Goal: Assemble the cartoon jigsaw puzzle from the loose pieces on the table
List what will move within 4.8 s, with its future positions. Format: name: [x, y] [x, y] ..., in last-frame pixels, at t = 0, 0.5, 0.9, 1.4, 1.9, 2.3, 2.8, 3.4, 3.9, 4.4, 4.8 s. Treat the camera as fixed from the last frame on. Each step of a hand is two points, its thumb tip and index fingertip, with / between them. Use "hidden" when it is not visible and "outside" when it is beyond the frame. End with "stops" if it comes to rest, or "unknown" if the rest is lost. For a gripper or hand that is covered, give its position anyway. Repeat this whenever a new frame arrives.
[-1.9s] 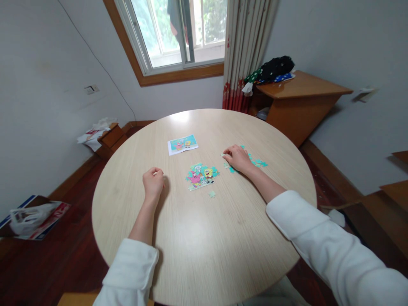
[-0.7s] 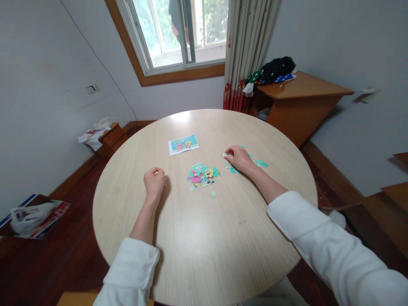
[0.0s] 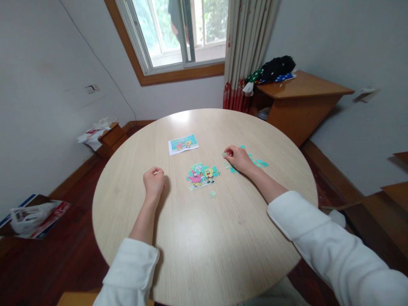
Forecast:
pale green jigsaw piece: [225, 155] [224, 154] [224, 154] [224, 150] [218, 153] [218, 153] [216, 155] [216, 157] stops
right hand: [225, 157]/[224, 155] [225, 157]/[222, 154] [223, 154]/[221, 155] [224, 150]/[221, 152] [217, 156]/[214, 153] [217, 156]/[213, 152] [216, 158]/[213, 154] [215, 160]/[212, 157] [214, 160]/[215, 161] [216, 157]/[213, 160] [217, 157]/[212, 159]

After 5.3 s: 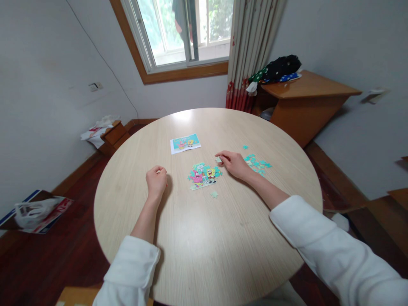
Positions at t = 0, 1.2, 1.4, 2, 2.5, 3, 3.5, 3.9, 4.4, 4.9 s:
pale green jigsaw piece: [218, 160] [217, 160] [217, 160] [217, 161] [217, 163] [217, 163] [217, 164] [217, 164] [215, 167] [214, 169]
right hand: [220, 157]/[214, 158] [219, 162]/[213, 160] [218, 162]/[213, 160] [217, 165]/[212, 160] [215, 166]/[213, 163] [215, 166]/[214, 163] [215, 164]/[216, 166] [214, 162]/[214, 164] [212, 169]/[215, 169] [212, 171]/[214, 171]

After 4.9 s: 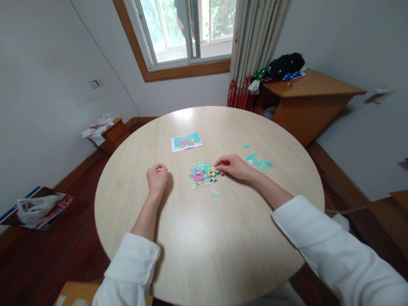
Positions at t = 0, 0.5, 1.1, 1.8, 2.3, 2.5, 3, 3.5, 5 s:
pale green jigsaw piece: [215, 167] [218, 170] [218, 175] stops
right hand: [213, 170]/[215, 170] [214, 172]/[218, 171] [214, 178]/[220, 178] [215, 179]/[220, 179] [216, 178]/[220, 179] stops

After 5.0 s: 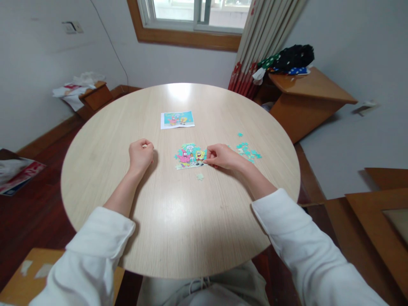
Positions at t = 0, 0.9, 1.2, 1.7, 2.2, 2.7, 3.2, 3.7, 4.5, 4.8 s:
left hand: [150, 148]/[154, 150] [151, 149]/[153, 150] [151, 148]/[154, 150] [151, 148]/[154, 150] [151, 148]/[154, 150] [152, 148]/[155, 150] [154, 147]/[157, 150] [157, 147]/[159, 151] stops
right hand: [205, 162]/[210, 162] [213, 141]/[218, 144] [217, 136]/[222, 140] [220, 135]/[225, 138] [233, 134]/[232, 132] [246, 134]/[244, 133] [256, 141]/[250, 140] [252, 143]/[248, 146] [238, 146]/[240, 147] [237, 146]/[240, 147]

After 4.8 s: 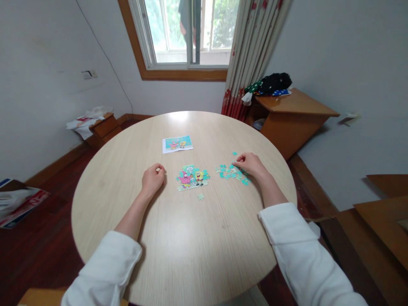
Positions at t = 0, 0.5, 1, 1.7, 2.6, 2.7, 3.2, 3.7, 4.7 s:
turquoise jigsaw piece: [233, 165] [233, 163] [229, 157] [226, 157] [211, 159] [210, 160] [208, 163] [205, 164] [202, 168]
left hand: [162, 171]/[165, 173] [163, 171]/[165, 174] [163, 172]/[165, 174] [163, 171]/[166, 174] [164, 171]/[167, 170] [167, 171]/[168, 169] [186, 181]/[184, 167] [188, 186]/[189, 172] [188, 188]/[189, 173]
right hand: [233, 164]/[237, 164] [233, 164]/[237, 165] [230, 158]/[226, 157] [224, 157]/[224, 158] [209, 159]/[208, 159] [208, 160]/[207, 159] [206, 161]/[208, 161] [205, 165]/[204, 165] [201, 169]/[200, 169]

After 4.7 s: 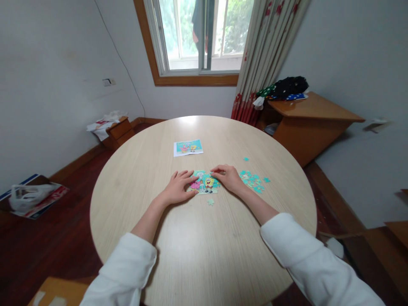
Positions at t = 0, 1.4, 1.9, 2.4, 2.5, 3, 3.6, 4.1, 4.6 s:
left hand: [197, 192]/[199, 177] [197, 192]/[198, 178] [196, 192]/[199, 178] [196, 191]/[198, 178] [196, 191]/[198, 178] [192, 179]/[194, 172] [180, 173]/[182, 172] [177, 175]/[178, 175] [171, 177]/[173, 177]
right hand: [210, 174]/[210, 173] [211, 174]/[209, 174] [211, 174]/[209, 173] [211, 174]/[210, 174] [212, 174]/[211, 174] [212, 173]/[214, 175] [241, 159]/[235, 159] [256, 160]/[250, 156] [263, 164]/[255, 160]

